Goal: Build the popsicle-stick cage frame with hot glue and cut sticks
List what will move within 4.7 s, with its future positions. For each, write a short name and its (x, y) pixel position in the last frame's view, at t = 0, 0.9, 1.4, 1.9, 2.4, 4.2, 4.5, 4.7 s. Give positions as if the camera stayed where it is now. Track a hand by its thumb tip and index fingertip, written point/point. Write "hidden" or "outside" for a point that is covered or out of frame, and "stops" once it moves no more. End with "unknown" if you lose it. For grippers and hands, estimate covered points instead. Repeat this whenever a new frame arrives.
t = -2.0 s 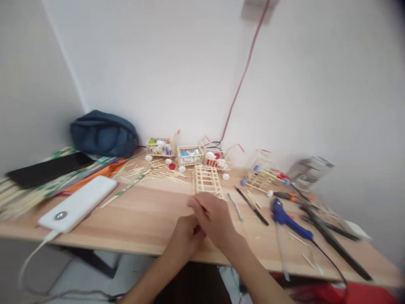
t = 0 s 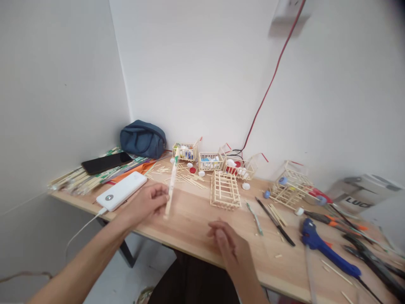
clear and green chopstick wrapper: (172, 182) (219, 222) (239, 256) (186, 216) (152, 190) stops
wooden chopstick: (171, 187) (230, 207) (269, 254) (306, 245) (267, 235) (303, 185) stops
wooden chopstick: (172, 187) (223, 205) (260, 253) (300, 245) (260, 234) (187, 189) stops
left hand: (171, 198)/(169, 200) (237, 220)/(232, 237) (255, 263)/(242, 284) (191, 180)/(191, 174) (240, 235)/(237, 248) unknown
right hand: (217, 229)/(209, 229) (220, 259)/(208, 278) (286, 242)/(271, 247) (360, 260)/(348, 254) unknown

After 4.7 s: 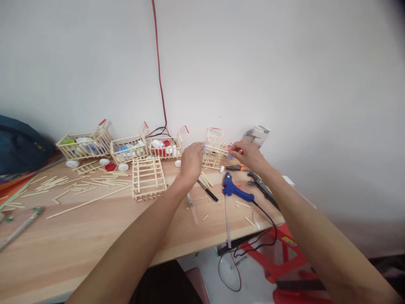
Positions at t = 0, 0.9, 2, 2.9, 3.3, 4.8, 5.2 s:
wooden chopstick: (217, 149) (220, 150) (220, 151) (157, 231) (139, 243) (120, 237) (132, 252)
left hand: (204, 151)/(208, 146) (205, 146)/(205, 147) (198, 148)/(206, 142) (155, 234)/(156, 242) (144, 244)/(147, 248) (122, 239)/(126, 246) (130, 258)/(134, 264)
right hand: (232, 152)/(230, 154) (237, 154)/(235, 155) (241, 158)/(238, 161) (164, 228)/(166, 233) (214, 204)/(212, 189) unknown

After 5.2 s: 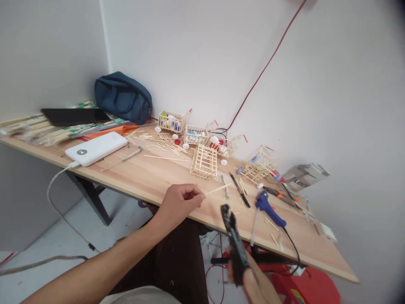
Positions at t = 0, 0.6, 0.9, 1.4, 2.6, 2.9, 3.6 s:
wooden chopstick: (204, 195) (209, 210) (209, 211) (207, 213) (196, 214) (195, 213) (181, 182)
left hand: (204, 197)/(202, 203) (208, 210)/(205, 214) (210, 213)/(205, 215) (207, 219)/(201, 217) (194, 212)/(193, 220) (192, 211)/(193, 217) (178, 181)/(181, 185)

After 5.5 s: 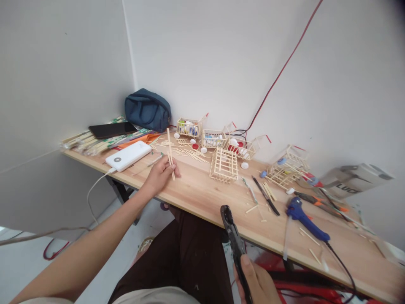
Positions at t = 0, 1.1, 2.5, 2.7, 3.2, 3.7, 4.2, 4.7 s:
black cutting pliers: (235, 245) (240, 220) (247, 219) (262, 219) (293, 208) (271, 215) (239, 208) (235, 215)
wooden chopstick: (171, 165) (214, 205) (211, 201) (199, 180) (191, 177) (184, 174) (208, 201) (213, 203)
wooden chopstick: (171, 154) (213, 192) (211, 191) (222, 198) (204, 182) (187, 166) (207, 187) (213, 191)
left hand: (179, 166)/(176, 168) (224, 199)/(219, 202) (214, 187)/(217, 192) (205, 183)/(209, 185) (207, 186)/(210, 194) (190, 173)/(191, 174) (216, 192)/(213, 193) (224, 196)/(219, 199)
right hand: (241, 251)/(236, 279) (219, 227)/(216, 234) (226, 226)/(225, 232) (240, 226)/(241, 241) (269, 219)/(261, 225) (252, 222)/(245, 229) (226, 218)/(219, 225) (218, 220)/(217, 231)

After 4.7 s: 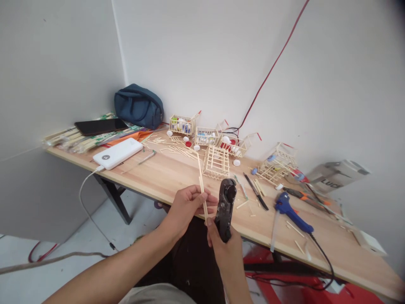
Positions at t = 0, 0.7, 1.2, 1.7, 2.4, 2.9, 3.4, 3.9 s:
black cutting pliers: (225, 211) (220, 224) (232, 228) (241, 242) (241, 240) (241, 234) (246, 237) (244, 235)
wooden chopstick: (203, 199) (202, 205) (192, 204) (204, 227) (209, 224) (220, 218) (226, 217) (207, 226)
wooden chopstick: (202, 187) (203, 194) (199, 193) (216, 215) (222, 215) (224, 215) (229, 216) (226, 215)
left hand: (213, 192)/(209, 195) (209, 190)/(209, 195) (209, 193)/(205, 200) (229, 219)/(221, 227) (221, 223)/(218, 236) (221, 221)/(218, 234) (224, 223)/(222, 232) (222, 224)/(221, 232)
right hand: (208, 217)/(208, 227) (203, 226)/(203, 231) (239, 237)/(213, 238) (254, 244)/(237, 256) (250, 244)/(244, 271) (249, 244)/(247, 268) (251, 242)/(255, 275) (249, 236)/(253, 269)

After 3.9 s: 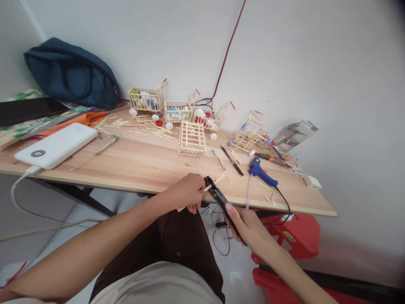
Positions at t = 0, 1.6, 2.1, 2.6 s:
black cutting pliers: (223, 203) (222, 214) hidden hidden
wooden chopstick: (187, 205) (131, 146) (129, 150) (146, 155)
wooden chopstick: (204, 190) (134, 145) (132, 150) (147, 155)
left hand: (201, 199)/(201, 208) (137, 148)/(133, 147) (144, 140)/(134, 142) (154, 150)/(148, 150)
right hand: (226, 204)/(232, 230) (234, 216)/(211, 237) unknown

